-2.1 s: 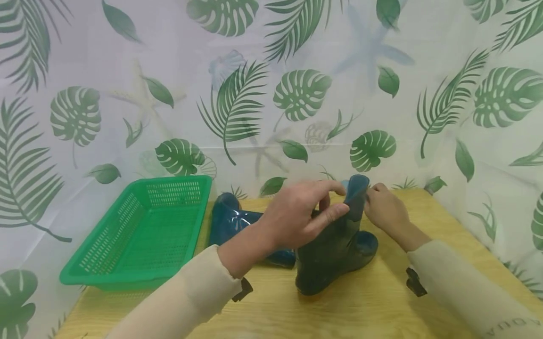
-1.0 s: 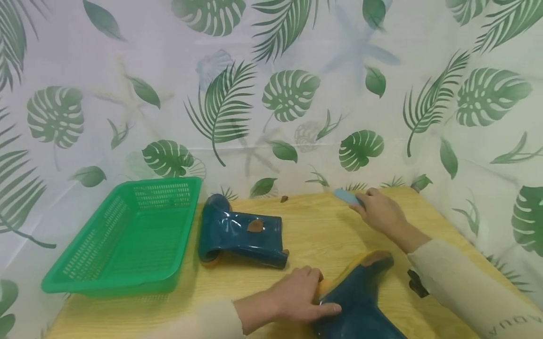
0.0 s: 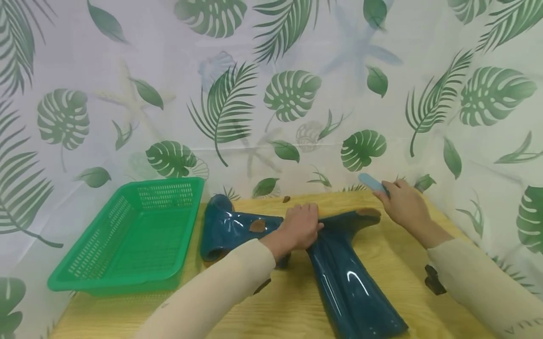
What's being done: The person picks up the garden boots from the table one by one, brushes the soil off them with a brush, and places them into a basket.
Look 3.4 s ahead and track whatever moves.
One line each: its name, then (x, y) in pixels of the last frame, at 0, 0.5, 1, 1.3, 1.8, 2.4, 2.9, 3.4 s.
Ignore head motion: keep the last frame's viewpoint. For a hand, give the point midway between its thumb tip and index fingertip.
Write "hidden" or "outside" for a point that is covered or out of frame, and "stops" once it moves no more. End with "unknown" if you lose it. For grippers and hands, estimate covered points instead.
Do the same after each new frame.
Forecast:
dark blue rubber boot: (344, 264) (318, 255) stops
light blue brush: (373, 185) (359, 206) (331, 203) (333, 202) (333, 199) (350, 201) (352, 196) (347, 199)
left hand: (322, 217) (299, 204) (298, 208) stops
right hand: (378, 188) (365, 204) (341, 201) (344, 200) (345, 196) (353, 198) (357, 197) (358, 197)

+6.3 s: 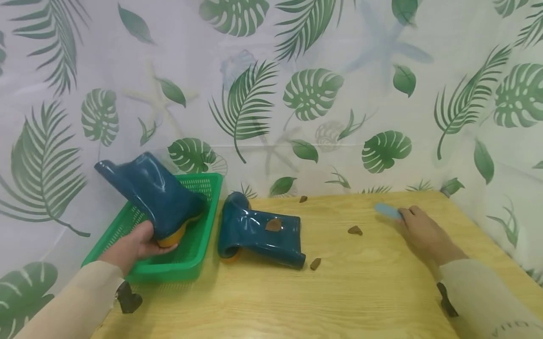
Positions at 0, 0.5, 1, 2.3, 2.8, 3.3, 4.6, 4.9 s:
dark blue rubber boot: (157, 196) (144, 209) (142, 229) (136, 223) stops
dark blue rubber boot: (256, 234) (256, 234) (256, 234) (259, 231) (261, 214) (272, 208) (261, 224) (253, 224)
light blue brush: (390, 212) (390, 212) (391, 211) (380, 216) (378, 215) (379, 206) (307, 211) (314, 216)
left hand: (190, 216) (180, 212) (134, 210) (298, 240) (274, 190) (263, 175) (245, 197) (228, 187)
right hand: (396, 211) (395, 212) (395, 211) (387, 213) (386, 213) (383, 204) (319, 209) (325, 213)

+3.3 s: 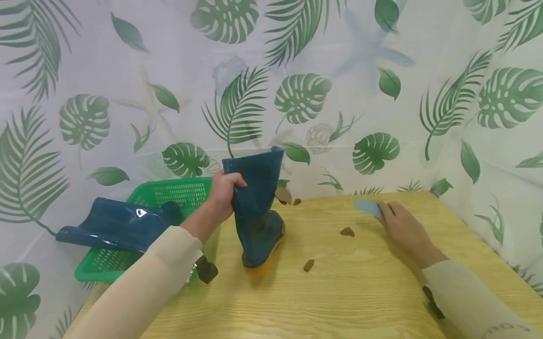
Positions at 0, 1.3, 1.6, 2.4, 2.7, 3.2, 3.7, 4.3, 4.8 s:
dark blue rubber boot: (256, 209) (249, 227) (239, 227) (230, 228) (229, 228) (230, 236) (226, 236) stops
light blue brush: (370, 207) (298, 213) (305, 218) (304, 229) (307, 228) (294, 257) (307, 224) (287, 223) (291, 222)
left hand: (255, 178) (237, 200) (220, 190) (210, 189) (206, 195) (210, 196) (257, 226) (262, 232) unknown
right hand: (375, 206) (310, 210) (317, 215) (315, 225) (316, 224) (310, 245) (318, 221) (300, 219) (303, 219)

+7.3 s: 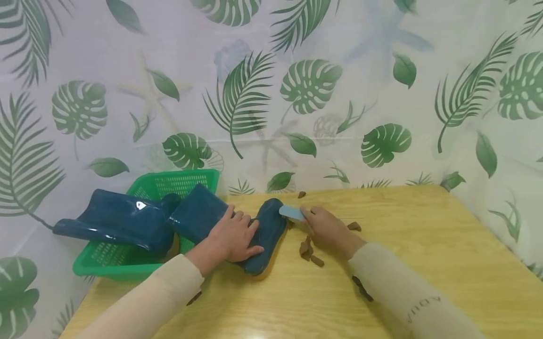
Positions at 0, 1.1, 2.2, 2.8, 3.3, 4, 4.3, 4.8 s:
light blue brush: (294, 214) (293, 213) (296, 211) (300, 209) (300, 208) (306, 207) (306, 217) (316, 211)
left hand: (270, 229) (271, 230) (271, 231) (271, 231) (272, 231) (271, 231) (272, 229) (231, 195)
right hand: (308, 209) (306, 208) (308, 211) (312, 209) (315, 212) (323, 213) (327, 218) (332, 215)

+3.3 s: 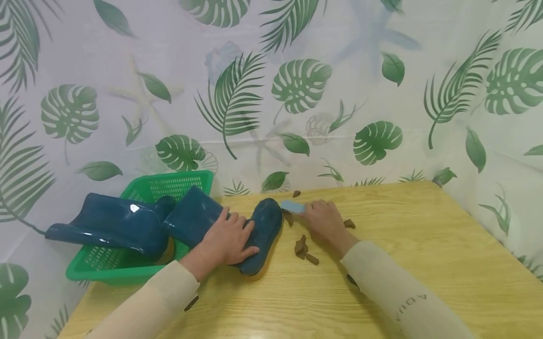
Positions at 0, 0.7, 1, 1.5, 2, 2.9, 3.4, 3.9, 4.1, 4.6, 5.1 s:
dark blue rubber boot: (227, 232) (226, 232) (227, 232) (230, 234) (228, 232) (249, 209) (250, 250) stops
light blue brush: (294, 207) (301, 206) (301, 216) (311, 210) (332, 205) (334, 208) (331, 208) stops
left hand: (266, 231) (266, 231) (266, 228) (224, 196) (203, 200) (254, 187) (257, 240) (261, 223) (269, 213) (268, 211) (266, 210)
right hand: (309, 211) (317, 211) (321, 217) (326, 214) (345, 210) (348, 215) (344, 215) stops

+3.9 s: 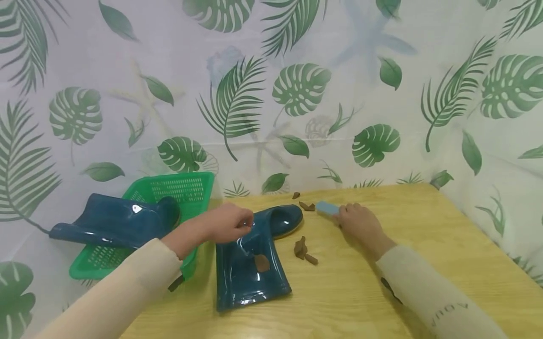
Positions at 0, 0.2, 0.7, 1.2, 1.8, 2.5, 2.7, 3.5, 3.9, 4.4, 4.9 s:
light blue brush: (329, 209) (329, 209) (327, 211) (327, 209) (329, 206) (326, 206) (326, 207) (301, 203) (318, 203) (312, 202) (309, 201)
left hand: (261, 223) (269, 214) (268, 212) (266, 210) (269, 210) (267, 216) (267, 216) (267, 215) (272, 210) stops
right hand: (342, 213) (342, 213) (341, 214) (340, 215) (343, 212) (339, 211) (338, 211) (317, 206) (332, 204) (325, 204) (323, 202)

